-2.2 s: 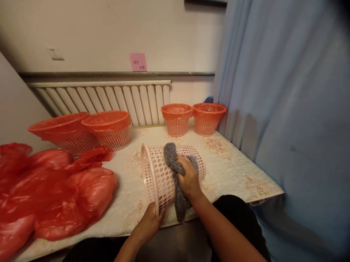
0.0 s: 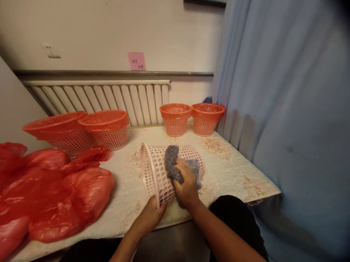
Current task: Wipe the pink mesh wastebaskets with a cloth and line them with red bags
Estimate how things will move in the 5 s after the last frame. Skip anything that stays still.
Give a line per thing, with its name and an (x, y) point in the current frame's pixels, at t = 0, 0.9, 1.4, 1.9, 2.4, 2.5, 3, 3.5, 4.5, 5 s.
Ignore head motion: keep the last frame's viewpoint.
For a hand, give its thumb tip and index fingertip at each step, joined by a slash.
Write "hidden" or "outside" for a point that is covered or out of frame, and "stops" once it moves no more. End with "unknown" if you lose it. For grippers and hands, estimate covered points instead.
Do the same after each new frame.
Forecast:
gray cloth: (179, 171) (195, 176) (181, 171) (193, 175) (198, 174) (196, 173) (177, 176) (196, 173) (199, 175) (198, 172)
left hand: (169, 200)/(174, 193) (174, 202)/(174, 187) (173, 192)/(175, 185) (173, 201)/(177, 194) (169, 184)/(169, 175) (172, 187)/(173, 178) (175, 193)/(178, 189) (175, 202)/(179, 194) (176, 208)/(179, 197) (173, 184)/(173, 175)
right hand: (177, 178)/(172, 167) (200, 161)/(198, 151) (180, 177)/(174, 163) (197, 162)/(192, 153) (203, 162)/(200, 151) (199, 163)/(196, 153) (180, 178)/(171, 168) (198, 163)/(196, 152) (205, 161)/(203, 151) (201, 163)/(198, 152)

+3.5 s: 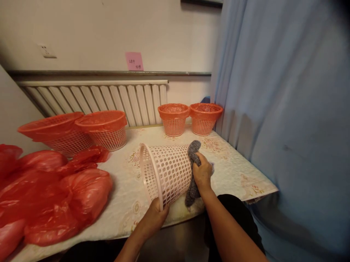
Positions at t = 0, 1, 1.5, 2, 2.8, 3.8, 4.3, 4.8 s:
pink mesh wastebasket: (167, 173) (168, 175) (167, 174) (168, 173) (169, 173) (172, 168) stops
gray cloth: (194, 173) (197, 175) (196, 172) (172, 175) (179, 168) (170, 173) stops
left hand: (173, 202)/(177, 194) (174, 208)/(177, 197) (171, 184)/(171, 175) unknown
right hand: (196, 163)/(194, 152) (203, 160)/(201, 151) (199, 162)/(196, 152) (175, 182)/(165, 171) (178, 179)/(172, 166) (167, 189)/(160, 176) stops

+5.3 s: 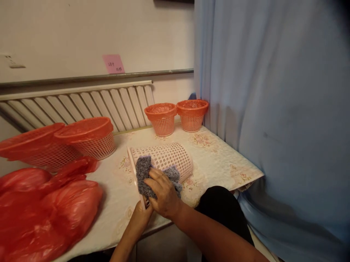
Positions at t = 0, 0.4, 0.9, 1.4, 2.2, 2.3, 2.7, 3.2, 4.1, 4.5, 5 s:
pink mesh wastebasket: (159, 170) (159, 170) (159, 171) (156, 175) (157, 177) (157, 177) (155, 177) (156, 174) (157, 175) (156, 178) (154, 178)
gray cloth: (154, 178) (153, 179) (153, 180) (183, 174) (169, 180) (175, 178) (182, 176) (153, 179) (154, 179) (170, 181) (182, 176)
left hand: (156, 199)/(154, 193) (156, 199)/(156, 193) (156, 199)/(157, 194) (159, 205)/(161, 196) (159, 208)/(161, 199) (159, 210)/(161, 200) (154, 193)/(154, 180) (158, 194)/(160, 190) (158, 205)/(162, 194) (157, 212)/(164, 202) (155, 195)/(157, 182)
right hand: (151, 195)/(143, 182) (152, 195)/(143, 183) (153, 194)/(142, 183) (188, 158)/(186, 149) (172, 165)/(167, 154) (178, 161)/(175, 151) (186, 158)/(184, 149) (152, 193)/(140, 180) (155, 191)/(144, 178) (172, 165)/(168, 154) (186, 158)/(185, 149)

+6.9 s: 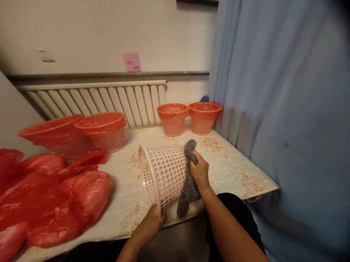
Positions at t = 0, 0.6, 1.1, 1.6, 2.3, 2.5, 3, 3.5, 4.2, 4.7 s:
pink mesh wastebasket: (165, 176) (161, 175) (163, 176) (162, 176) (159, 182) (158, 183) (157, 185) (158, 181) stops
gray cloth: (188, 180) (185, 176) (184, 179) (172, 180) (162, 191) (161, 190) (162, 196) (165, 202) (161, 191) (196, 180)
left hand: (169, 212)/(174, 201) (167, 186)/(168, 175) (169, 203)/(174, 193) (167, 205)/(177, 194) (166, 225)/(178, 213) (164, 223)/(176, 214) (167, 210)/(173, 189) (165, 218)/(174, 207) (164, 211)/(171, 202) (162, 216)/(171, 200)
right hand: (192, 162)/(190, 152) (188, 167)/(186, 156) (188, 165)/(184, 154) (174, 185)/(169, 172) (150, 164)/(143, 156) (149, 161)/(143, 155) (159, 176)/(151, 163) (169, 209)/(160, 197) (155, 162)/(148, 155) (197, 158)/(196, 151)

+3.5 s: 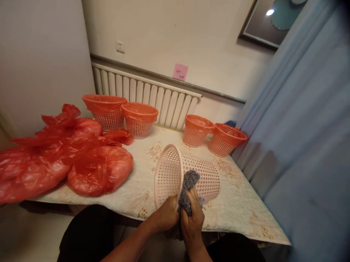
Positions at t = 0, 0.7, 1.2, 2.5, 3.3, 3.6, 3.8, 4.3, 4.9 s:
gray cloth: (187, 198) (185, 188) (212, 193) (187, 192) (212, 195) (193, 192) (188, 189) (187, 189) (201, 190)
left hand: (184, 212)/(194, 206) (185, 206)/(191, 201) (181, 209)/(191, 199) (185, 209)/(192, 189) (183, 197)/(191, 181) (183, 200)/(191, 184) (182, 205)/(190, 192) (180, 215)/(191, 207) (187, 193)/(190, 176)
right hand: (187, 206)/(186, 191) (187, 161)/(182, 153) (220, 173)/(219, 167) (185, 166)/(181, 154) (220, 183)/(221, 173) (191, 199)/(192, 184) (186, 189)/(185, 174) (187, 165)/(183, 153) (205, 168)/(202, 159)

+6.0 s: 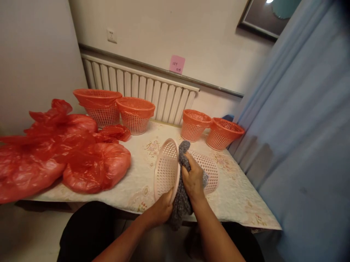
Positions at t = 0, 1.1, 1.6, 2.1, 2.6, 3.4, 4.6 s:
gray cloth: (183, 185) (209, 192) (183, 183) (184, 187) (205, 187) (184, 184) (210, 192)
left hand: (178, 203)/(189, 188) (183, 192)/(187, 175) (179, 197)/(187, 180) (180, 199)/(188, 178) (184, 188)/(186, 172) (179, 196)/(186, 182) (183, 189)/(185, 173)
right hand: (185, 167)/(183, 153) (218, 178)/(221, 169) (185, 183)/(183, 167) (187, 168)/(184, 153) (212, 166)/(210, 158) (186, 180)/(183, 165) (220, 176)/(222, 167)

